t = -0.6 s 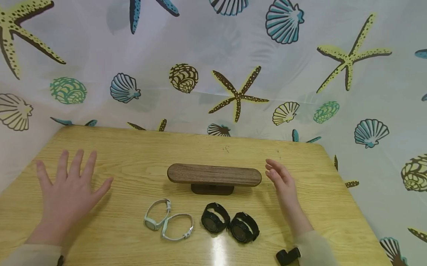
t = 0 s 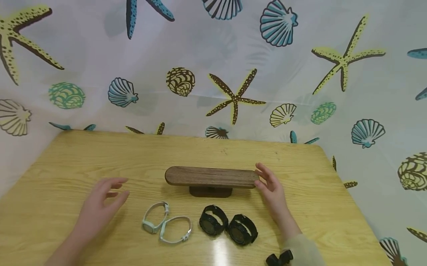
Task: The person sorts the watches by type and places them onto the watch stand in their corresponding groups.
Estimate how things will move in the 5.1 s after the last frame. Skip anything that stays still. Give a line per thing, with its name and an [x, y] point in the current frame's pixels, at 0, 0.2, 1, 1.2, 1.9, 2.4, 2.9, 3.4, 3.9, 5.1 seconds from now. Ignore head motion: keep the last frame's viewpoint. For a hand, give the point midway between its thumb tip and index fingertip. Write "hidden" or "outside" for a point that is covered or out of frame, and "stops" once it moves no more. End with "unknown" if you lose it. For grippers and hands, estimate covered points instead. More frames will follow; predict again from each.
pale mint square-faced watch: [155, 219] [155, 219] [158, 218] [160, 215] [160, 175] [167, 173] [167, 173] [167, 174] [171, 174] [202, 176]
left hand: [128, 181] [144, 193] [156, 217] [158, 215] [155, 167] [160, 164] [161, 168] [162, 170] [166, 171] [194, 173]

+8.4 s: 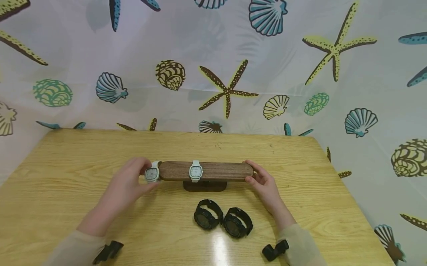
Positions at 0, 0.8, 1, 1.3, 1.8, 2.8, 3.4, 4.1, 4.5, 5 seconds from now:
pale mint square-faced watch: [152, 174] [164, 170] [167, 170] [173, 171] [180, 171] stops
left hand: [151, 173] [162, 168] [164, 168] [170, 169] [177, 171] [161, 162] stops

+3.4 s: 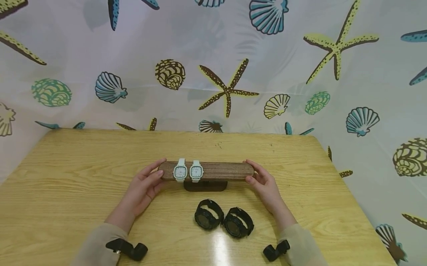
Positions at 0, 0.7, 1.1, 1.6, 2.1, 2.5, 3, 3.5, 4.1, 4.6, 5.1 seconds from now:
black round sports watch: [209, 215] [209, 215] [209, 215] [206, 218] [205, 214] [223, 199] [258, 188] [259, 169] [249, 171] [235, 170] [223, 169]
right hand: [232, 165] [234, 161] [196, 193] [188, 211] [190, 210] [207, 195] [238, 183] [239, 165] [232, 165] [221, 165] [211, 165]

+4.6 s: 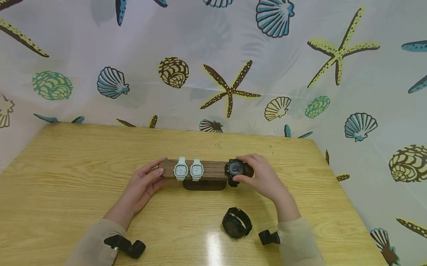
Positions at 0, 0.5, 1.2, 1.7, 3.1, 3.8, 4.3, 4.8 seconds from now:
black round sports watch: [235, 170] [223, 169] [218, 169] stops
black round sports watch: [237, 222] [237, 222] [237, 222] [237, 222] [232, 219] [248, 177] [254, 168] [245, 171]
right hand: [222, 164] [212, 164] [208, 166] [211, 171] [215, 213] [233, 172] [239, 163] [233, 165]

